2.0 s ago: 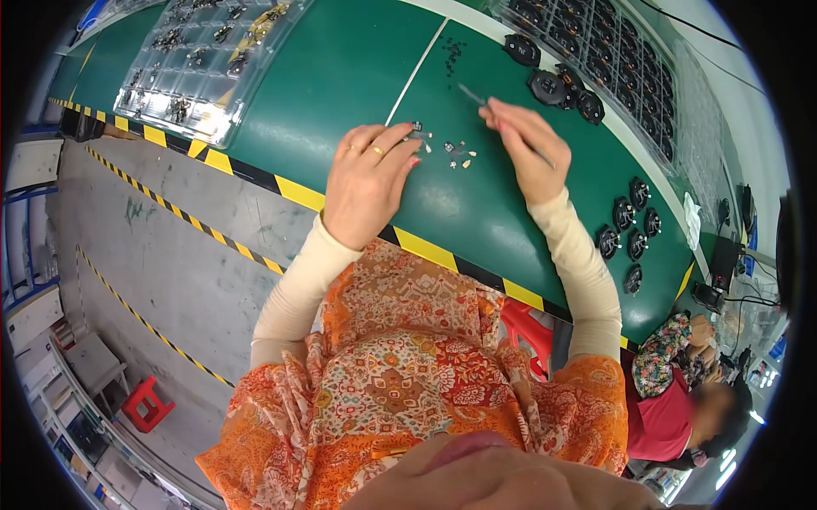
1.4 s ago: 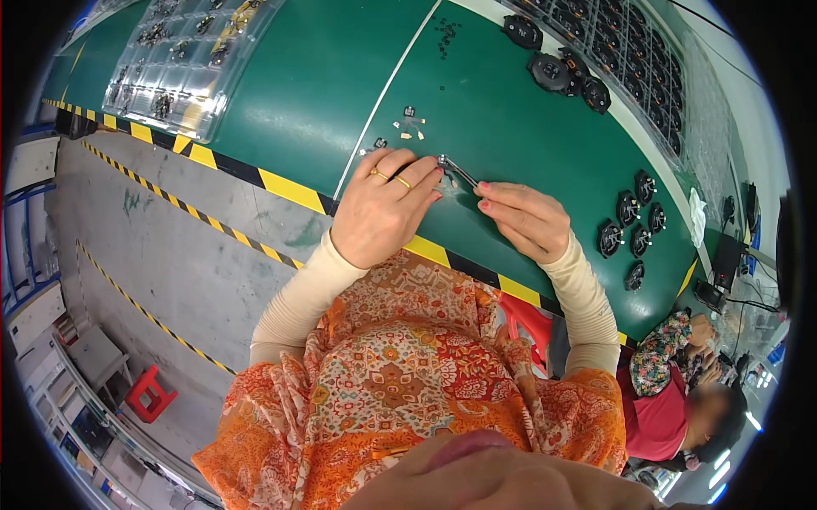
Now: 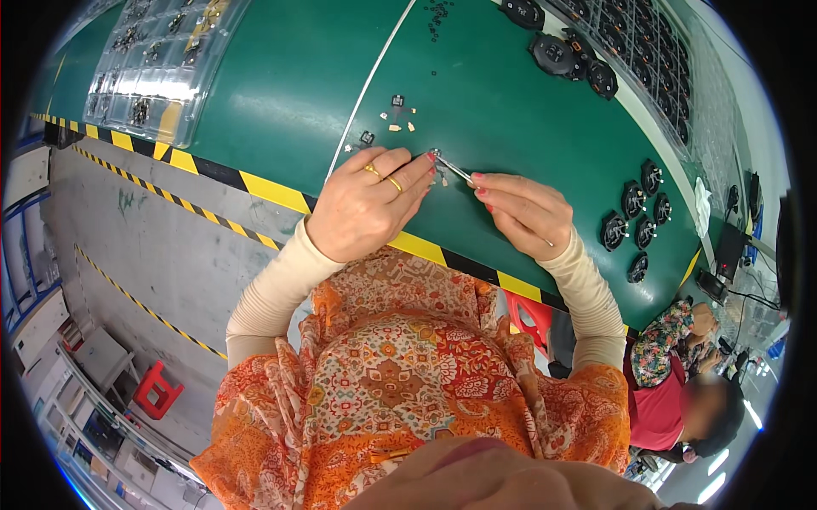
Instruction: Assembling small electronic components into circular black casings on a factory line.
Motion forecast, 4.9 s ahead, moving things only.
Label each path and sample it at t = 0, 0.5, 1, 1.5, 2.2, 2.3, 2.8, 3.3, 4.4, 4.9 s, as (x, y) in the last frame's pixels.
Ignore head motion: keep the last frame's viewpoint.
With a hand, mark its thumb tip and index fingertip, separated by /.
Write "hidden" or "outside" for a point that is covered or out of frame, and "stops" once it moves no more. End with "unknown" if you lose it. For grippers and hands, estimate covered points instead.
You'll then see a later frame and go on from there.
metal tweezers: (472, 182) (477, 175) (484, 174) (495, 181) (502, 180) (502, 178) (503, 177) (505, 177) (497, 110) (497, 115)
small flex circuit with gold tabs: (398, 111) (398, 111) (398, 111) (398, 111) (398, 111) (398, 111) (398, 111) (398, 111) (398, 111) (399, 132)
left hand: (414, 189)/(427, 174) (410, 190)/(428, 174) (408, 188)/(426, 172) (409, 189)/(428, 174) (409, 188)/(426, 172) (410, 187)/(427, 171) (411, 186)/(431, 170) (412, 194)/(428, 171) (393, 170)/(404, 141) (394, 169)/(401, 142)
right hand: (497, 201)/(481, 193) (499, 195)/(482, 188) (502, 192)/(485, 182) (500, 184)/(486, 177) (504, 177)/(489, 171) (504, 177)/(489, 170) (505, 176)/(490, 167) (507, 176)/(491, 168) (493, 115)/(476, 98) (495, 120)/(482, 96)

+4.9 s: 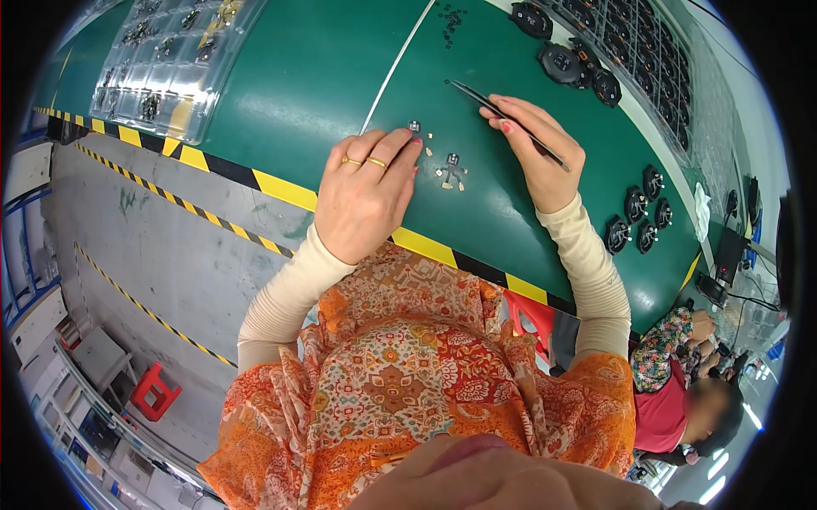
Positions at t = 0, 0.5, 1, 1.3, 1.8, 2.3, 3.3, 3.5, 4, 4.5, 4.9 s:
metal tweezers: (508, 120) (475, 149) (457, 149) (470, 148) (508, 87) (462, 150) (453, 174) (453, 175) (442, 172) (453, 175) (453, 175)
small flex circuit with gold tabs: (384, 143) (384, 143) (384, 143) (384, 143) (384, 143) (384, 143) (396, 154) stops
left hand: (406, 171)/(415, 144) (407, 170)/(414, 142) (405, 171)/(412, 144) (405, 168)/(415, 144) (402, 167)/(413, 143) (375, 183)/(381, 163) (392, 186)/(400, 163) (393, 188)/(397, 166) (394, 189)/(399, 166) (391, 185)/(396, 166) (386, 182)/(398, 164)
right hand: (506, 125)/(493, 102) (492, 163)/(467, 150) (478, 175)/(460, 161) (484, 165)/(465, 154) (504, 86)/(492, 66) (486, 164)/(467, 148) (464, 187)/(447, 173) (465, 189)/(445, 176) (461, 195)/(443, 181) (464, 188)/(446, 178) (469, 186)/(450, 177)

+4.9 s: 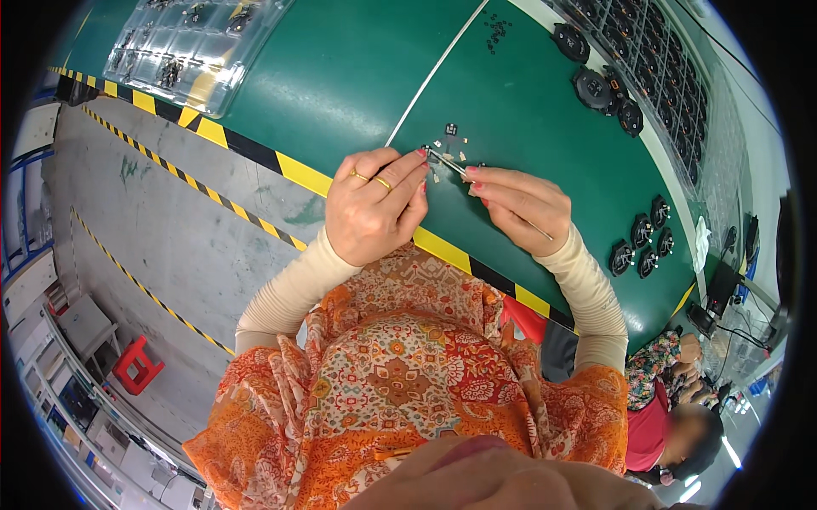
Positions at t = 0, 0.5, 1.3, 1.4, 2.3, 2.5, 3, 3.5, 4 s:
metal tweezers: (479, 185) (601, 138) (548, 203) (563, 204) (498, 206) (503, 206) (589, 210) (558, 221) (553, 226)
small flex circuit with gold tabs: (479, 180) (479, 180) (479, 180) (479, 180) (481, 174) (487, 173) (559, 176) (509, 193) (505, 207)
round black casing: (591, 88) (595, 91) (525, 190) (541, 182) (534, 167) (534, 167) (515, 193) (496, 209) (501, 213)
left hand: (411, 183)/(425, 166) (412, 181)/(419, 162) (439, 215)/(460, 205) (447, 213)/(468, 205) (462, 202)/(475, 182) (468, 206)/(483, 188) (495, 222)/(515, 201) (469, 236)/(491, 222) (458, 230)/(484, 223)
right hand: (491, 197)/(476, 187) (592, 120)/(587, 103) (513, 206)/(539, 163) (531, 198)/(551, 163) (511, 255)/(503, 234) (517, 248)/(510, 233) (614, 219)/(615, 212) (575, 219)/(578, 212) (568, 222)/(577, 222)

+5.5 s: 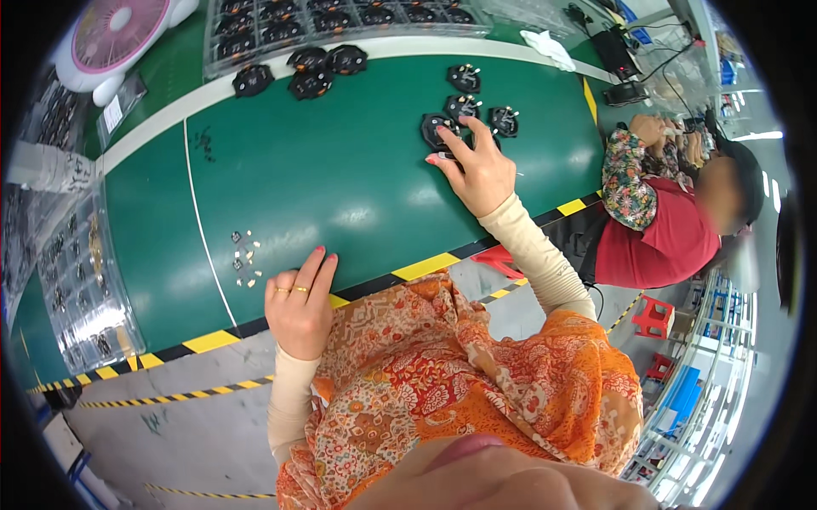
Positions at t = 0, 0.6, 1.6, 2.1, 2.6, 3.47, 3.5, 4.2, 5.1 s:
metal tweezers: hidden hidden hidden hidden (295, 241) (374, 163) (382, 165) (381, 177) (440, 175)
small flex circuit with gold tabs: (243, 244) (243, 244) (243, 244) (243, 244) (256, 243) (316, 177) (324, 186) (338, 222) hidden
round black casing: (439, 131) (484, 84) (494, 87) stops
round black casing: (310, 84) (310, 84) (325, 200) (296, 187) (296, 187) (326, 215) (331, 225) (334, 235) (419, 159)
round black casing: (253, 80) (253, 80) (255, 99) (335, 141) stops
left hand: (317, 283)/(329, 258) (316, 280)/(326, 257) (282, 130)/(265, 96) (339, 243)/(325, 209) (280, 264)/(267, 247) (336, 252)/(330, 224) (336, 257)/(333, 229) (336, 274)/(340, 247) (337, 277)/(350, 243)
right hand: (434, 161)/(438, 133) (462, 97)/(477, 78) (346, 206)/(320, 177) (352, 157)/(337, 128) (340, 254)/(311, 251) (379, 160)/(366, 152) (382, 161)/(371, 150) (378, 168)/(383, 155) (449, 171)/(427, 158)

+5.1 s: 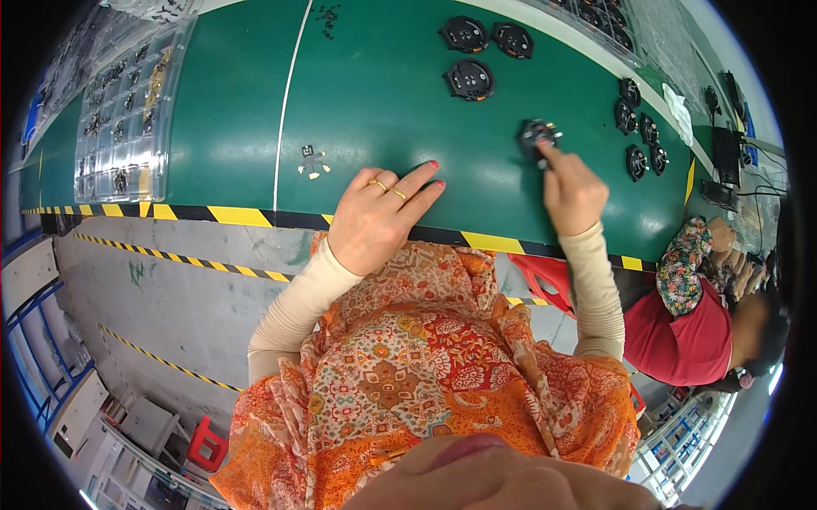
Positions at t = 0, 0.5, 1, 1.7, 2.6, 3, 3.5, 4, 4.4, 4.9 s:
metal tweezers: (543, 164) (466, 62) (403, 184) (466, 89) (503, 181) (502, 175) (484, 205) (538, 136) (588, 129) (600, 131)
small flex circuit with gold tabs: (311, 159) (311, 159) (330, 164) (420, 61) (437, 179) (436, 178) (433, 177) hidden hidden hidden
round black casing: (539, 139) (570, 123) (570, 123) (570, 123) (570, 123) (570, 123) (570, 123) (573, 121) (614, 130) (609, 114)
round black casing: (468, 80) (458, 101) (434, 141) (431, 142) (428, 187) (429, 185) (430, 185) (537, 110) (587, 107) (589, 109)
left hand: (404, 208)/(434, 181) (453, 162)/(464, 115) (349, 207)/(342, 179) (396, 186)/(416, 151) (418, 219)/(424, 204) (417, 218)/(423, 204) (409, 225)/(427, 202) (401, 216)/(431, 197) (401, 216)/(429, 197) (397, 211)/(424, 196)
right hand: (552, 166)/(540, 143) (479, 63)/(453, 37) (426, 217)/(411, 196) (490, 120)/(477, 105) (513, 174)/(517, 165) (511, 167)/(518, 163) (484, 199)/(468, 176) (550, 146)/(539, 118) (591, 135)/(594, 110) (599, 136)/(602, 119)

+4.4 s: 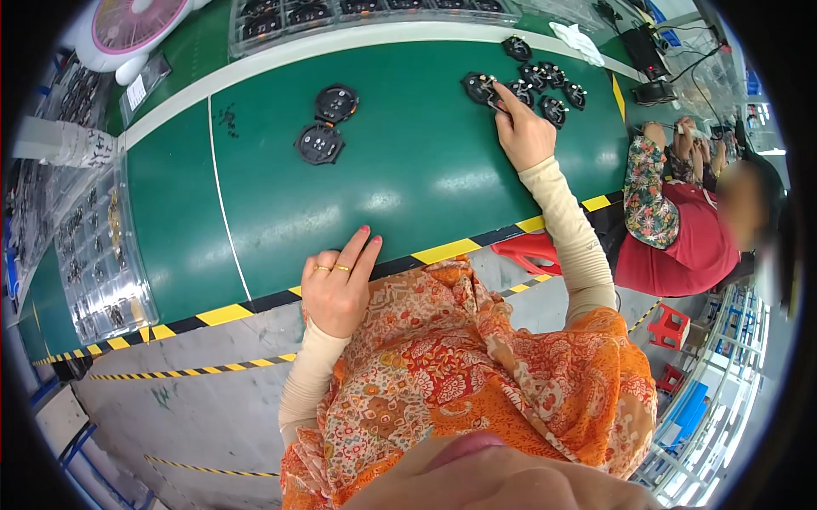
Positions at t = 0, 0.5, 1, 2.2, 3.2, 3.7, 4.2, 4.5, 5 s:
metal tweezers: (495, 106) (507, 102) (513, 98) (234, 139) (293, 186) (305, 186) (303, 188) (300, 190) (289, 189)
round black casing: (517, 94) (506, 81) (502, 64) hidden hidden hidden hidden hidden hidden
bunch of small flex circuits: hidden hidden hidden hidden hidden (86, 244) (87, 212) (72, 219) (173, 237)
left hand: (357, 264)/(373, 239) (353, 261)/(368, 240) (353, 262)/(369, 240) (353, 274)/(358, 249) (93, 280)/(88, 273) (88, 238)/(84, 247) (86, 199)/(76, 220) (73, 216)/(71, 228) (180, 237)/(164, 229)
right hand: (501, 110)/(492, 86) (509, 106)/(504, 90) (516, 105)/(511, 83) (245, 133)/(224, 134) (282, 179)/(270, 177) (293, 181)/(277, 180) (296, 181)/(277, 181) (295, 184)/(276, 185) (282, 175)/(262, 176)

